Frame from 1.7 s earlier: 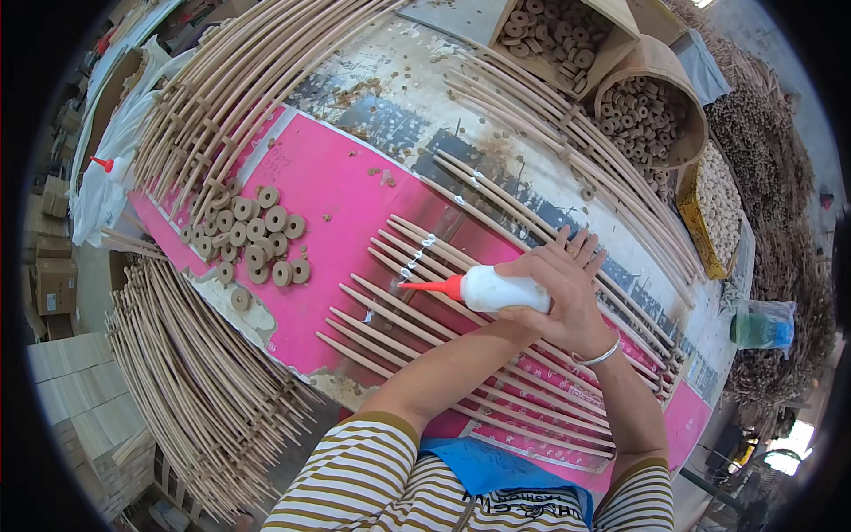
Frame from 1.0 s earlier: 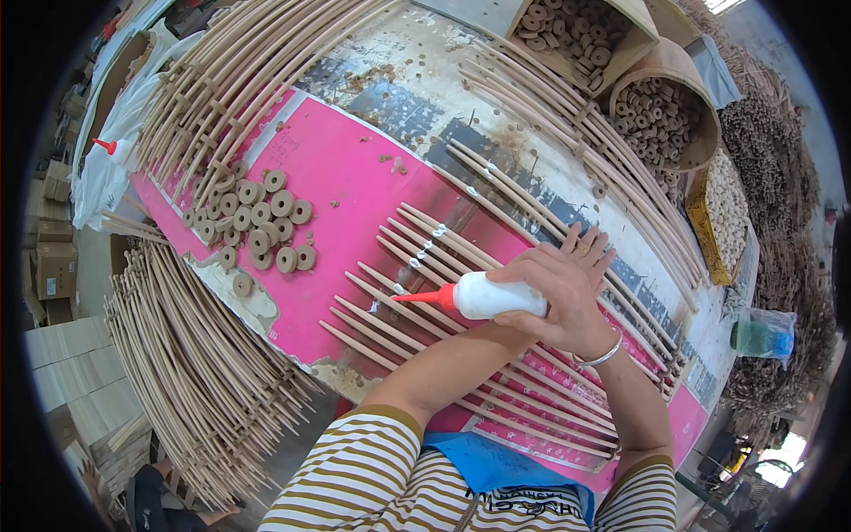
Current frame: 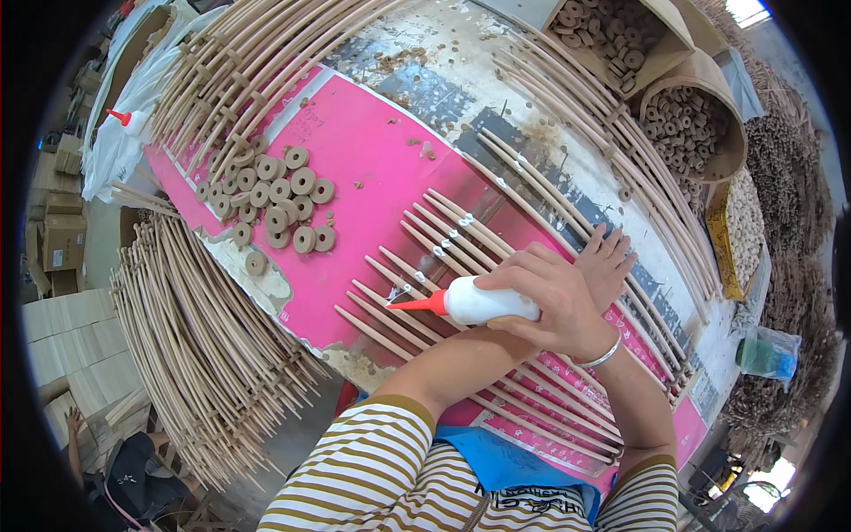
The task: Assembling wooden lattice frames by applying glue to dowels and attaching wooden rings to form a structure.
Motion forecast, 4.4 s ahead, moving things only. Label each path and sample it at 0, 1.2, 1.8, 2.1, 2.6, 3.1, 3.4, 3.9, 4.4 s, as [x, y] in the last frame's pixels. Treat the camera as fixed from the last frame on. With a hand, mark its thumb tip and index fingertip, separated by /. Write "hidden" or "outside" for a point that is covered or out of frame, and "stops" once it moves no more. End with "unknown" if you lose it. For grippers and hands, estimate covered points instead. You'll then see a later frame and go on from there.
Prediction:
white glue bottle with red nozzle: [476, 301] [464, 311] [465, 311] [652, 333] [670, 419] [679, 427] stops
left hand: [622, 286]/[631, 254] [622, 287]/[631, 253] [621, 283]/[631, 254] [597, 272]/[616, 242] [593, 265]/[611, 238] [595, 266]/[614, 238] [612, 248]/[628, 219] [569, 52]/[588, 22] [566, 51]/[571, 32]
right hand: [496, 326]/[487, 282] [486, 331]/[471, 292] [491, 333]/[474, 291] [640, 362]/[665, 323] [663, 420]/[674, 422] [672, 381]/[685, 372] [653, 353]/[671, 339] [651, 377]/[665, 363] [648, 365]/[660, 349]

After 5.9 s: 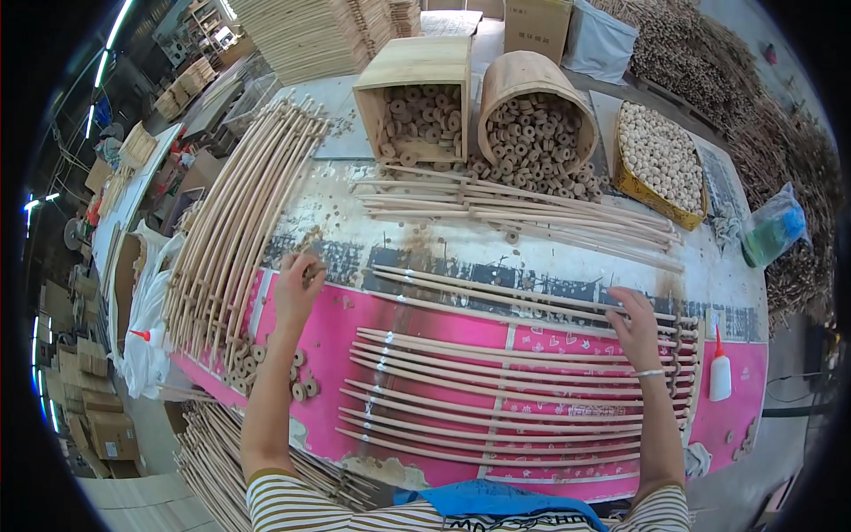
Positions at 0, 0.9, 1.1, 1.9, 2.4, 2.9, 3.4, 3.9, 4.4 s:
long wooden dowel: [535, 294] [531, 286] [533, 286] [545, 284] [555, 284] [563, 292] [559, 293] stops
handful of wooden rings: [310, 270] [306, 297] stops
brown wooden ring: hidden [352, 253] [361, 249] [389, 250] [396, 255] [407, 261] [379, 259] [410, 267] [415, 265]
left hand: [321, 274]/[317, 264] [350, 263]/[347, 251] [363, 258]/[359, 249] [393, 264]/[388, 247] [403, 267]/[399, 250] [410, 270]/[405, 256] [396, 270]/[394, 255] [404, 250]/[395, 238] [405, 242]/[395, 233]
right hand: [611, 315]/[613, 296] [603, 305]/[603, 301] [605, 305]/[605, 301] [599, 303]/[603, 294] [596, 298]/[600, 295] [594, 302]/[601, 294] [583, 302]/[590, 297] [589, 302]/[595, 301] [593, 302]/[597, 295]

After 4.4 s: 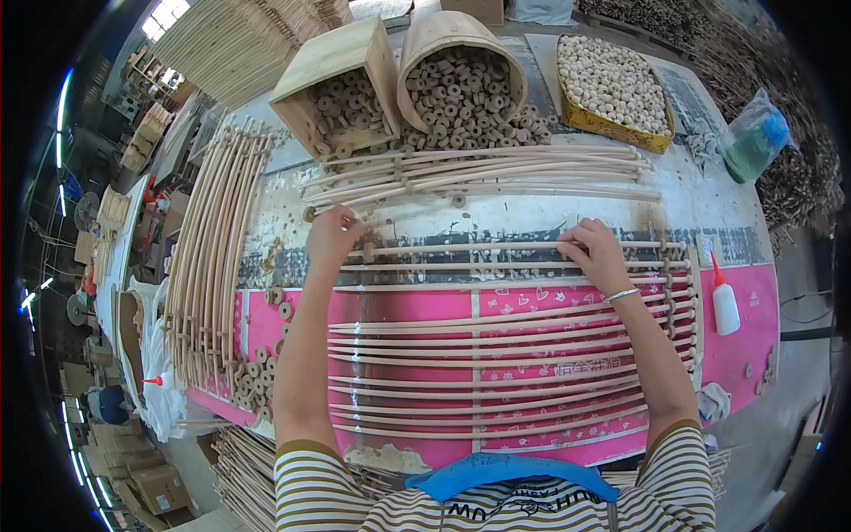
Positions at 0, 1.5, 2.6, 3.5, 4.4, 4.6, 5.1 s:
white glue bottle with red nozzle: [725, 305] [725, 305] [725, 305] [725, 305] [725, 305] [716, 302] [590, 250]
long wooden dowel: [521, 246] [516, 201] stops
long wooden dowel: [519, 265] [491, 255] [519, 251] [518, 252] [526, 247] [523, 245] [503, 251]
brown wooden ring: [368, 251] [371, 207] [371, 207] [371, 207] hidden hidden hidden
brown wooden ring: [363, 231] [310, 270] [344, 261] [358, 260] [341, 254] [338, 259] [334, 269]
left hand: [359, 231]/[348, 225] [302, 268]/[304, 254] [336, 259]/[309, 239] [357, 274]/[351, 242] [328, 267]/[332, 241] [325, 270]/[328, 245] [339, 279]/[337, 252]
right hand: [561, 249]/[564, 241] [554, 261]/[554, 252] [537, 255]/[542, 251] [546, 259]/[550, 250] [716, 279]/[740, 270] [707, 304]/[726, 298] [597, 275]/[609, 234]

